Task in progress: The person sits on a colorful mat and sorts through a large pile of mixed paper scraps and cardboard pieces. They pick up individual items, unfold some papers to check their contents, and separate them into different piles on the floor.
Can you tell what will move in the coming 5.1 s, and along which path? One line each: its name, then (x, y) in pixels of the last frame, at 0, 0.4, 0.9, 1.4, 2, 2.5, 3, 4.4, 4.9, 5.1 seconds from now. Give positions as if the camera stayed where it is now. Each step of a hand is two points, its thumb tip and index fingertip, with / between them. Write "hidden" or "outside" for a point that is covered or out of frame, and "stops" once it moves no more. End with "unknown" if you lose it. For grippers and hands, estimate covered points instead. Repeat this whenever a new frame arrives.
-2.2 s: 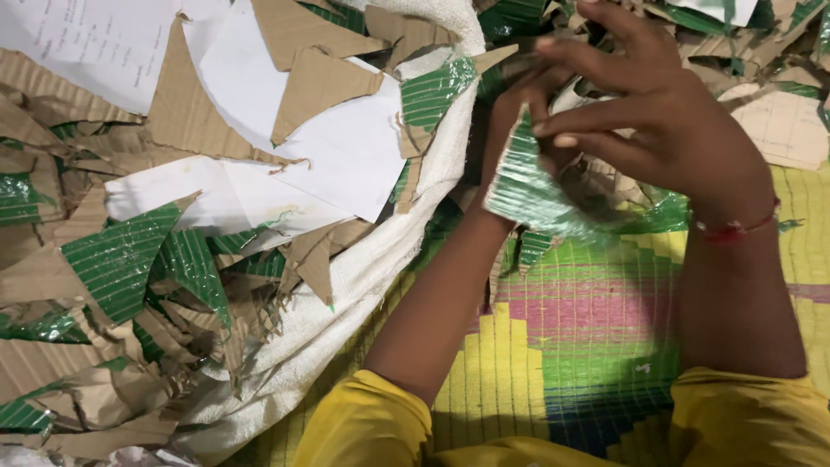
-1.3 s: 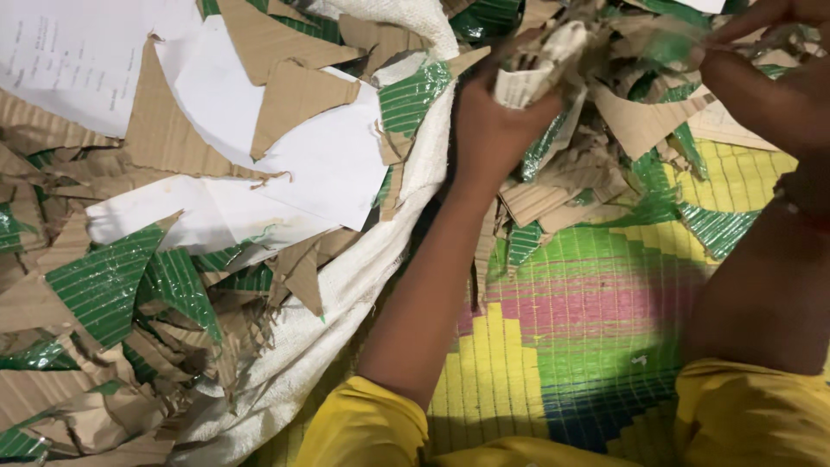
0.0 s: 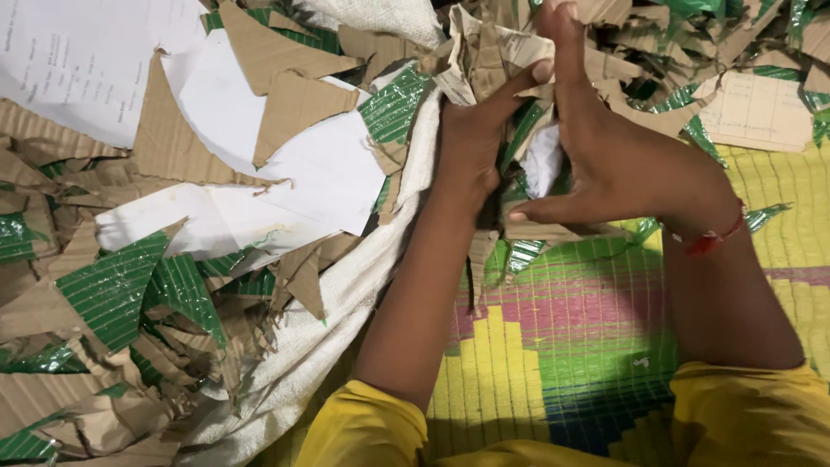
bundle of cardboard scraps and printed paper: (499, 71) (497, 72) (506, 77) (488, 81) (474, 77) (473, 75) (447, 62) hidden (32, 323) (32, 323)
crumpled white paper ball: (542, 161) (567, 153) (580, 156) (571, 155) (569, 131) (570, 126) (549, 122) (224, 284) stops
shiny green triangular scrap: (521, 132) (522, 127) (529, 134) (517, 134) (510, 119) (509, 119) (496, 115) hidden hidden hidden
left hand: (537, 75)/(535, 60) (540, 68)/(536, 51) (553, 80)/(528, 47) (534, 75)/(502, 46) (514, 67)/(476, 32) (515, 65)/(479, 31) (497, 55)/(466, 31) outside (191, 211)/(40, 123) (298, 168)/(210, 108)
right hand: (519, 209)/(586, 15) (581, 165)/outside (616, 63)/(653, 16) (566, 124)/outside (607, 174)/(650, 12) (594, 164)/(607, 66) (584, 158)/(597, 99) (565, 188)/(570, 129) (551, 199)/(553, 136) (546, 200)/(549, 137)

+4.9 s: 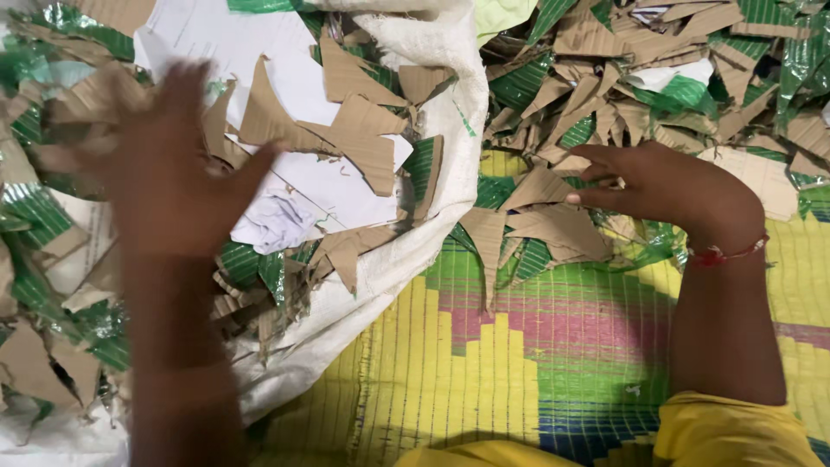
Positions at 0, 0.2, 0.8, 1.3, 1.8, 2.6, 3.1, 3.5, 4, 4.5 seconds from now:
bunch of brown and green cardboard scraps: hidden hidden hidden hidden hidden (560, 166) (560, 166) (577, 158) (599, 148) (611, 141)
left hand: (279, 152)/(191, 62) (356, 144)/(294, 84) (532, 119)/(470, 47) (422, 102)/(351, 69) (591, 134)/(533, 27) (448, 96)/(418, 43) (508, 88)/(478, 16) (595, 255)/(619, 185) (567, 210)/(628, 163) (567, 117)/(619, 76)
right hand: (570, 201)/(578, 149) (565, 200)/(574, 149) (605, 170)/(613, 115) (635, 148)/(644, 94) (690, 98)/(723, 51) (651, 147)/(691, 111) (658, 114)/(707, 60) (639, 99)/(677, 33) (636, 116)/(688, 55) (615, 133)/(625, 87)

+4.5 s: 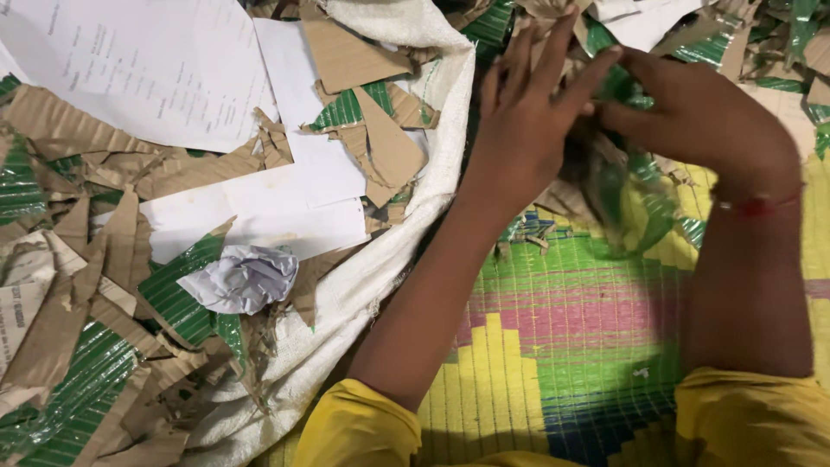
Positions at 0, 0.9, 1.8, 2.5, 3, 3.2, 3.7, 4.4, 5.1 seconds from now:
bunch of brown and green cardboard scraps: (603, 123) (566, 111) (576, 118) (575, 120) (571, 113) (572, 119) (581, 119) (597, 106) (91, 102)
left hand: (551, 104)/(612, 53) (558, 86)/(455, 26) (546, 155)/(547, 33) (555, 164)/(572, 52) (546, 152)/(580, 52) (543, 154)/(571, 72) (552, 128)/(565, 78) (541, 99)/(529, 80) (101, 126)/outside
right hand: (609, 117)/(617, 60) (714, 35)/(725, 12) (609, 116)/(615, 94) (585, 83)/(604, 24) (568, 133)/(577, 105) (566, 143)/(575, 112) (585, 147)/(590, 100) (692, 103)/(713, 88) (732, 66)/(732, 93)

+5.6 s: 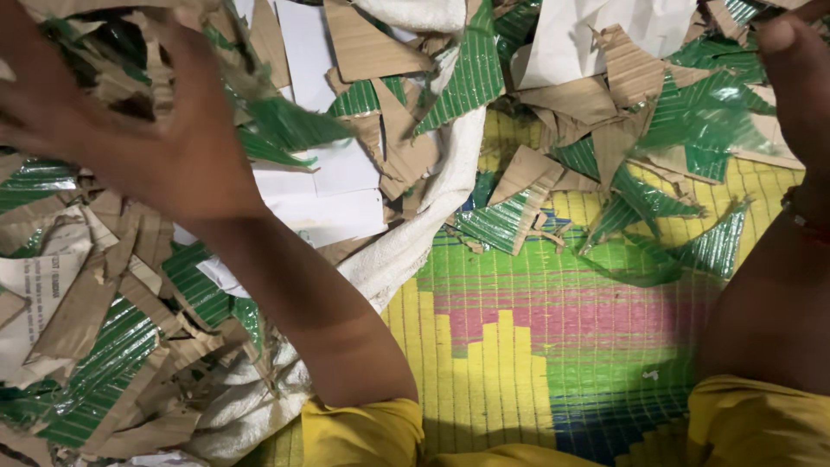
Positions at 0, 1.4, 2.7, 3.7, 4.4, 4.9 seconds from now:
bunch of brown and green cardboard scraps: (162, 71) (280, 46) stops
creased white printed sheet: (597, 36) (685, 48) (697, 39) (607, 88) (633, 110) (660, 51)
left hand: (203, 61)/(55, 14) (571, 31)/outside (636, 108)/(636, 31) (574, 66)/(559, 66) (598, 98)/(603, 48) outside/(458, 4)
right hand: (740, 71)/(763, 57) (761, 68)/(778, 39) (710, 68)/(742, 24) (608, 87)/(655, 6) (691, 49)/(720, 32) (795, 25)/(824, 20)

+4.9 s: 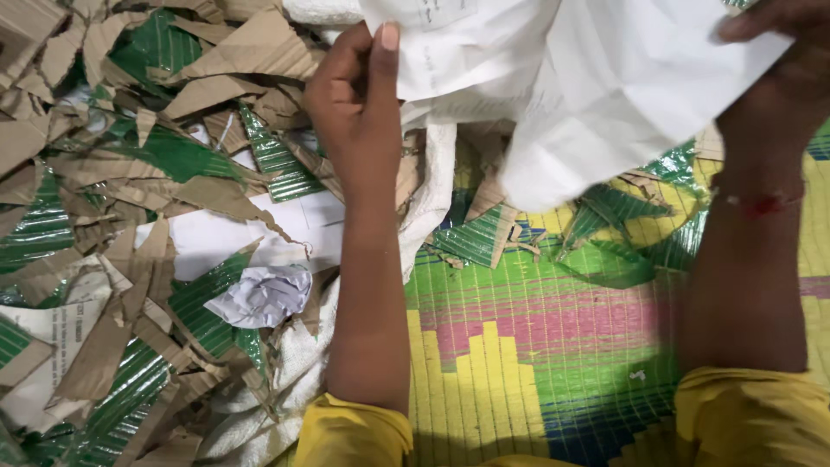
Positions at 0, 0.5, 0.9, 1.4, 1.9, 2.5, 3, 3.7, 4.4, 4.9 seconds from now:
creased white printed sheet: (584, 78) (574, 93) (606, 104) (608, 117) (554, 96) (551, 82) (523, 76) (516, 65) (517, 76) (504, 83)
left hand: (394, 36)/(403, 44) (419, 36)/(430, 49) (430, 45)/(436, 41) (434, 47)/(442, 48) (447, 45)/(450, 54) (410, 45)/(410, 22) (327, 28)/(318, 22) (322, 29)/(276, 12) (316, 14)/(272, 0) (227, 83)/(186, 81)
right hand: (711, 42)/(734, 37) (684, 45)/(704, 26) (707, 26)/(716, 7) (709, 21)/outside (734, 29)/(703, 4) (639, 36)/(645, 46) (687, 43)/(693, 49) (685, 23)/(696, 24) (651, 38)/(660, 16) (646, 62)/(641, 47)

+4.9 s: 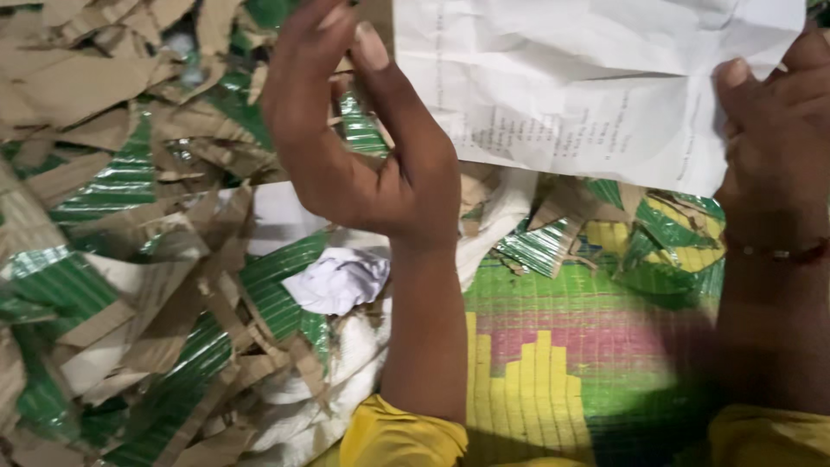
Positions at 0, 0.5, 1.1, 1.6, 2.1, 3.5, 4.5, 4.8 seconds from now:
creased white printed sheet: (577, 84) (656, 37) (313, 73) (295, 66) stops
blue and white printed wrapper: hidden hidden hidden hidden hidden hidden (666, 33) (659, 63)
left hand: (365, 39)/(340, 29) (233, 141)/(151, 135) (169, 271)/(127, 247) (614, 122)/(619, 70) (625, 322)/(674, 165) (636, 133)/(648, 104) (587, 134)/(627, 81) (550, 94)/(526, 36)
right hand: (732, 80)/(729, 64) (665, 37)/(644, 34) (467, 194)/(432, 152) (732, 165)/(780, 80) (720, 142)/(771, 124) (776, 149)/outside (642, 131)/(680, 23) (672, 203)/(654, 110)

